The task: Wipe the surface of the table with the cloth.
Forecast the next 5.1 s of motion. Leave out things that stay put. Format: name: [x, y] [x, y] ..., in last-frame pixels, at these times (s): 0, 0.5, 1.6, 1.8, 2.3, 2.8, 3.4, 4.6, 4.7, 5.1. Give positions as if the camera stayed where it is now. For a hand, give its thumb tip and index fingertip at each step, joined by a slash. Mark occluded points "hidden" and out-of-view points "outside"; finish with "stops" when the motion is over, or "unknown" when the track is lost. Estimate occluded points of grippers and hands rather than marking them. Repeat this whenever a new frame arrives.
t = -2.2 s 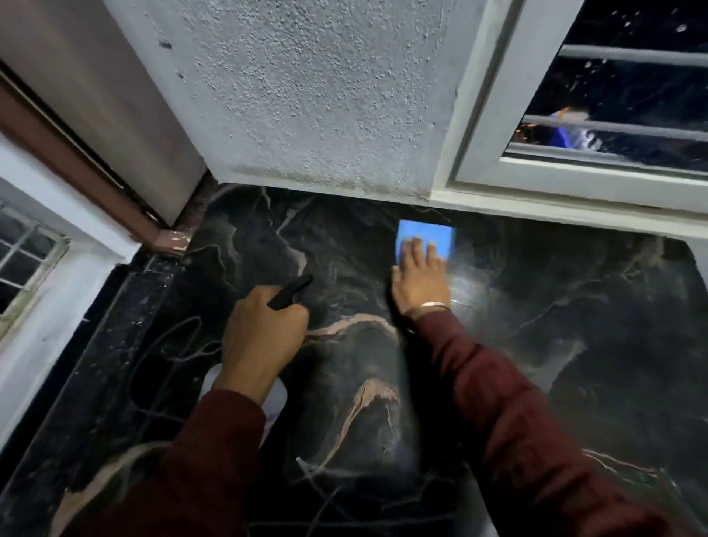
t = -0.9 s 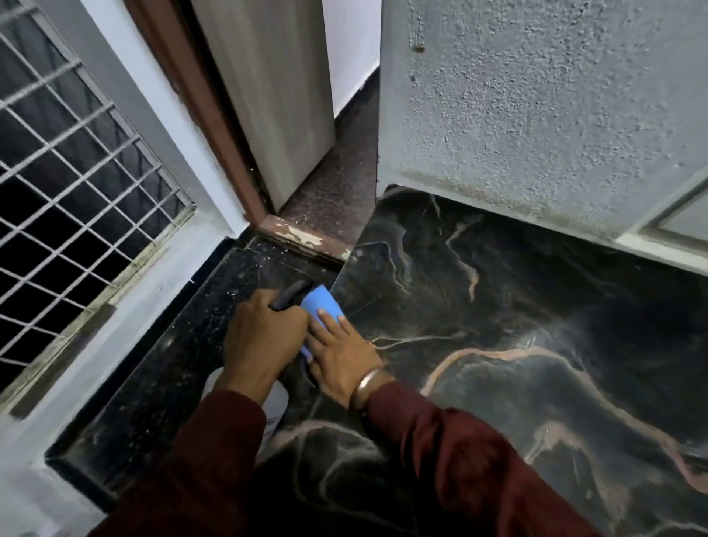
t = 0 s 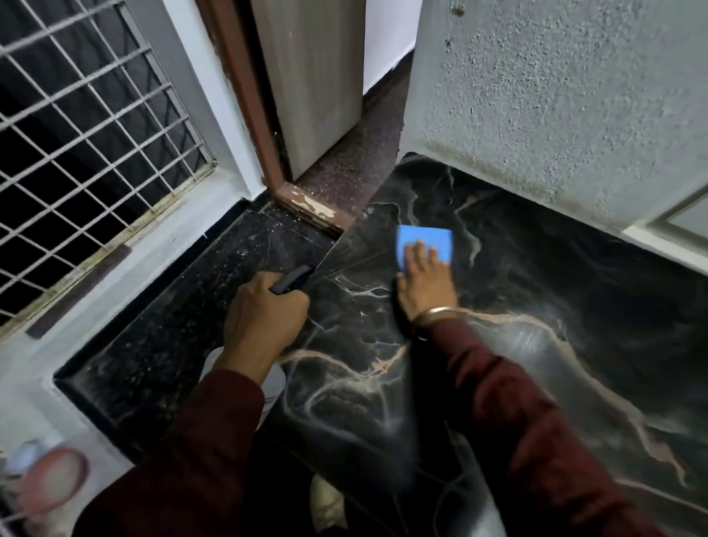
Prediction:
blue cleaning cloth: [424, 248] [518, 272] [260, 374] [363, 302] [402, 340] [333, 402] [369, 413] [488, 379] [514, 321] [443, 523]
white spray bottle with black nozzle: [254, 352] [280, 429] [195, 500] [191, 509] [220, 493] [251, 503] outside [319, 535] outside outside
left hand: [292, 298]/[293, 309] [333, 361]/[333, 373] [223, 410]/[231, 425] [221, 420]/[229, 423] [244, 415]/[250, 421] [269, 420]/[273, 403] [283, 445]/[295, 436] [354, 452]/[363, 457] [356, 456]/[364, 459] [377, 455]/[383, 459]
right hand: [403, 276]/[415, 256] [501, 301]/[503, 277] [269, 433]/[249, 393] [362, 337]/[359, 302] [416, 381]/[400, 343] [360, 444]/[333, 405] [398, 456]/[367, 420] [509, 430]/[483, 385] [507, 357]/[499, 321] outside/[444, 536]

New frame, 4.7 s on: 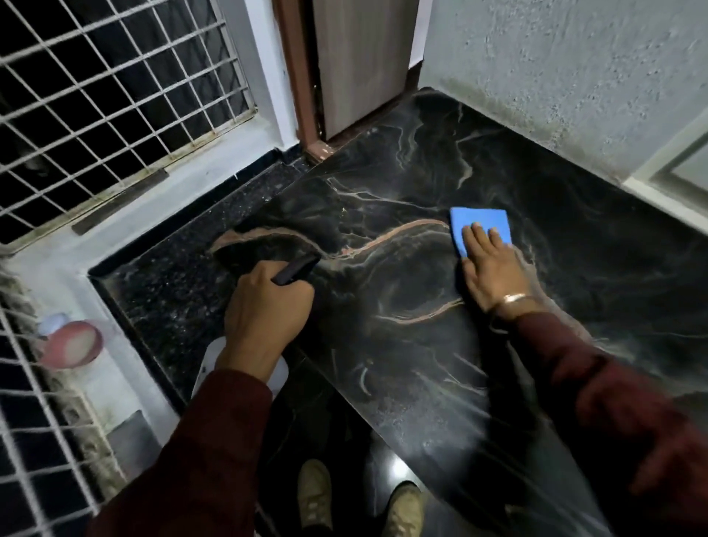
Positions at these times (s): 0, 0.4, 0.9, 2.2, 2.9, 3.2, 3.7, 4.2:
blue cleaning cloth: [480, 230] [368, 375] [390, 367] [453, 226] [542, 288] outside [500, 277] outside
white spray bottle with black nozzle: [252, 341] [274, 346] [325, 351] [435, 298] [501, 310] [482, 318] [446, 300] [519, 316]
left hand: [298, 288]/[306, 294] [315, 287]/[321, 296] [371, 296]/[374, 299] [488, 248]/[495, 259] [563, 280]/[563, 287] [560, 301]/[557, 306] [505, 266]/[505, 262] [583, 284]/[580, 296]
right hand: [465, 259]/[470, 235] [394, 423]/[366, 384] [412, 418]/[385, 375] [448, 264]/[452, 237] [514, 338]/[510, 303] outside [478, 326]/[474, 291] [687, 381]/[699, 364]

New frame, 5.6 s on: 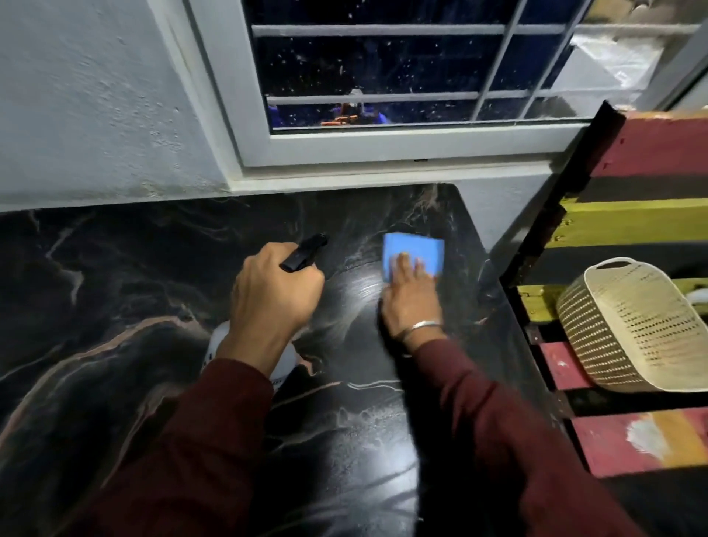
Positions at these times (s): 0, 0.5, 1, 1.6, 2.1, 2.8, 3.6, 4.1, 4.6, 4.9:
blue cleaning cloth: [413, 257] [472, 254] [458, 327] [536, 346] [437, 323] [459, 314] [305, 370] [250, 390] [226, 386] [244, 415]
white spray bottle with black nozzle: [262, 326] [295, 324] [314, 331] [292, 352] [295, 343] [317, 344] [174, 397] [69, 408] [60, 422] [55, 436]
left hand: [306, 262]/[298, 281] [347, 269]/[338, 286] [384, 290]/[376, 301] [387, 315]/[367, 324] [363, 304]/[353, 317] [384, 303]/[376, 317] [256, 340]/[236, 366] [150, 349]/[134, 368] [138, 366]/[123, 387] [148, 380]/[127, 402]
right hand: [391, 291]/[401, 266] [456, 278]/[462, 258] [440, 362]/[447, 334] [506, 357]/[525, 336] [428, 360]/[430, 325] [428, 345]/[442, 312] [260, 398]/[289, 351] [225, 430]/[247, 378] [180, 417]/[215, 372] [225, 463]/[243, 408]

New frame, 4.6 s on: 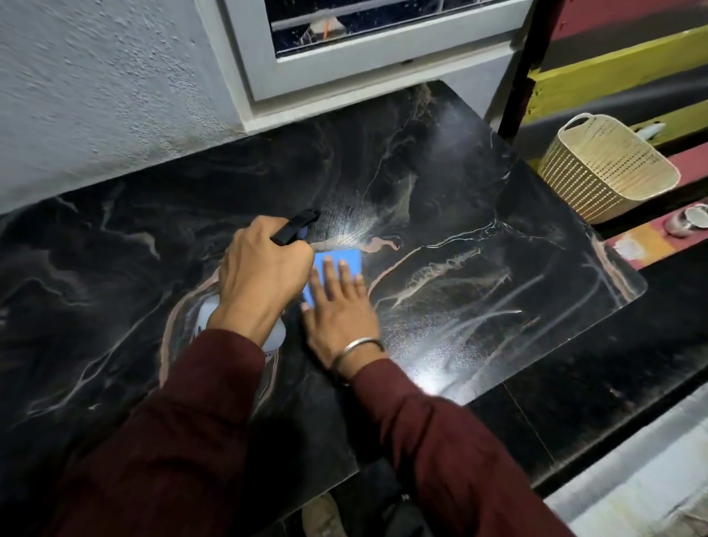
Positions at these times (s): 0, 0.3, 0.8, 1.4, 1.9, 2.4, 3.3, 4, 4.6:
blue cleaning cloth: [333, 275] [360, 287] [527, 248] [379, 238] [588, 230] [499, 181] [589, 274] [440, 323] [419, 361]
white spray bottle with black nozzle: [251, 298] [256, 305] [282, 315] [320, 282] [393, 268] [455, 233] [445, 268] [378, 294] [385, 319]
left hand: [292, 242]/[292, 255] [307, 247]/[303, 263] [358, 265]/[358, 272] [371, 234]/[372, 243] [434, 227]/[434, 238] [497, 199]/[496, 207] [502, 234]/[500, 243] [426, 250]/[422, 264] [437, 275]/[433, 286]
right hand: [307, 307]/[317, 271] [362, 323]/[354, 286] [504, 262]/[519, 238] [355, 280]/[354, 249] [561, 243]/[579, 223] [484, 199]/[490, 173] [553, 282]/[579, 262] [430, 364]/[435, 322] [402, 406]/[409, 358]

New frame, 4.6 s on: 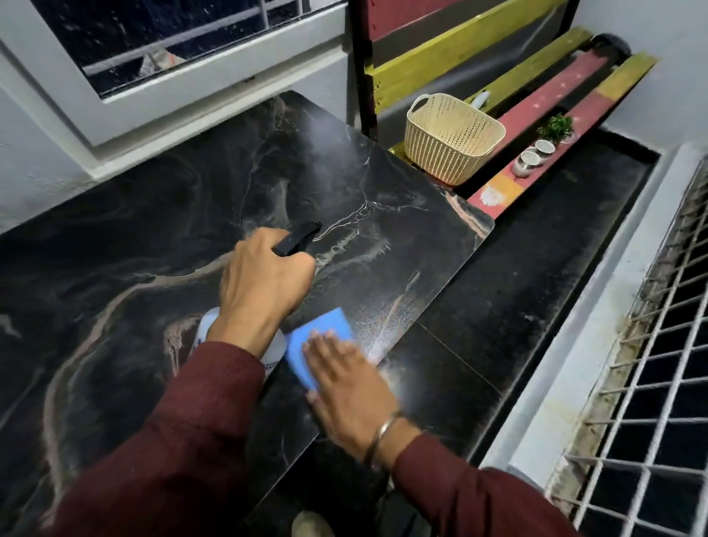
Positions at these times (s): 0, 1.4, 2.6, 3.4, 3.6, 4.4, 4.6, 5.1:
blue cleaning cloth: [320, 344] [293, 277] [207, 454] [281, 329] [245, 441] [214, 421] [121, 513] outside
white spray bottle with black nozzle: [251, 313] [133, 455] outside outside outside outside outside outside
left hand: [291, 260]/[283, 269] [156, 359]/[156, 378] [130, 513]/[146, 528] outside outside outside outside outside
right hand: [313, 390]/[312, 345] [291, 308]/[291, 279] [256, 478]/[209, 473] [296, 362]/[278, 334] [263, 494]/[238, 452] [223, 481]/[208, 427] outside/[113, 520] outside

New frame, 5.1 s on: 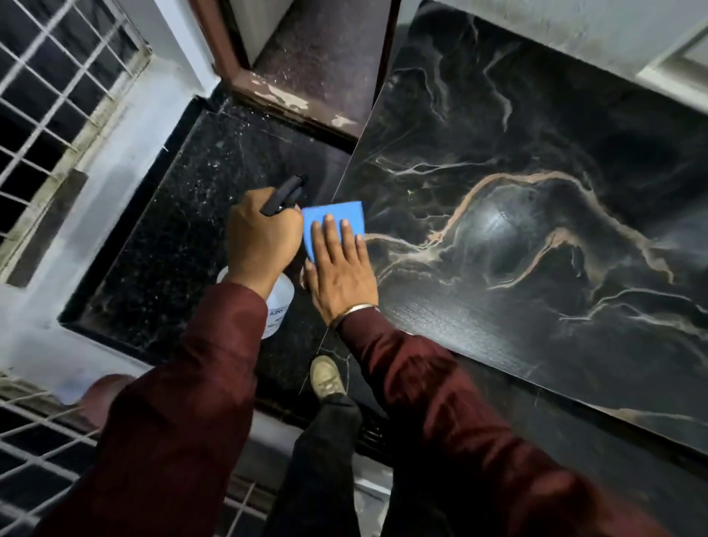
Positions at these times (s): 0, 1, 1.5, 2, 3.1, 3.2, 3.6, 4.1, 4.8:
blue cleaning cloth: [333, 229] [497, 282] outside outside [533, 145] [459, 139] [501, 163] [512, 210] [650, 262]
white spray bottle with black nozzle: [260, 272] [456, 283] [634, 350] outside [444, 174] [421, 167] [432, 165] [532, 201] outside
left hand: [294, 212]/[298, 216] [511, 240]/[500, 251] [702, 318]/[683, 326] outside [496, 118]/[489, 128] [473, 111]/[468, 116] [487, 107]/[480, 119] [590, 153]/[588, 163] outside
right hand: [313, 265]/[321, 230] [475, 315]/[488, 284] [697, 402]/[706, 375] outside [499, 159]/[519, 138] [432, 165]/[447, 135] [488, 191]/[490, 167] [473, 250]/[475, 216] [613, 294]/[625, 264]

